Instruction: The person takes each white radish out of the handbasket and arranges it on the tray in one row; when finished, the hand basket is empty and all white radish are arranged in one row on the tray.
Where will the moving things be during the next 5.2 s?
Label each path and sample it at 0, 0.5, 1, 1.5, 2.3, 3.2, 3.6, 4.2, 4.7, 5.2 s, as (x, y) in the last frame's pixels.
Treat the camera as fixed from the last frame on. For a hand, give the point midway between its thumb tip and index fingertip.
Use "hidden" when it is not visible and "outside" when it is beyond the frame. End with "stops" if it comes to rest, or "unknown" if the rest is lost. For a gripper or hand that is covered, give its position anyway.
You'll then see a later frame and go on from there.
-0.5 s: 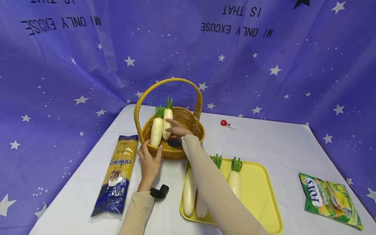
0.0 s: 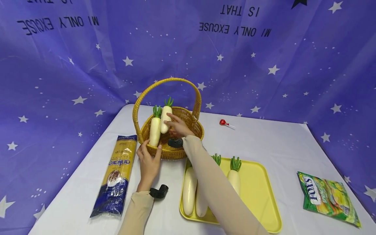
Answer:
white radish with green top: (166, 118) (175, 121) (227, 152) (248, 189) (244, 193) stops
white radish with green top: (155, 129) (155, 129) (155, 129) (155, 129) (155, 129) (155, 129) (155, 129) (155, 129) (161, 137) (161, 136)
right hand: (164, 117) (177, 121) (231, 155) (248, 190) (243, 191) (205, 152) (177, 133) (172, 126) (167, 127) (161, 129)

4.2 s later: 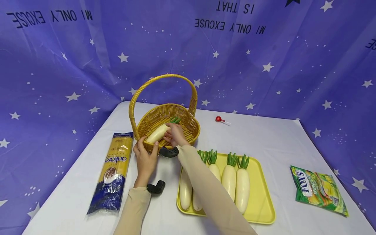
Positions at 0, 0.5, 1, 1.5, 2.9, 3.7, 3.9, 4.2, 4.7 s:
white radish with green top: (160, 133) (160, 132) (160, 132) (160, 131) (164, 121) (194, 139) (223, 153) (256, 173) (257, 188)
right hand: (169, 123) (164, 124) (158, 126) (156, 127) (166, 117) (196, 134) (224, 148) (253, 168) (249, 184)

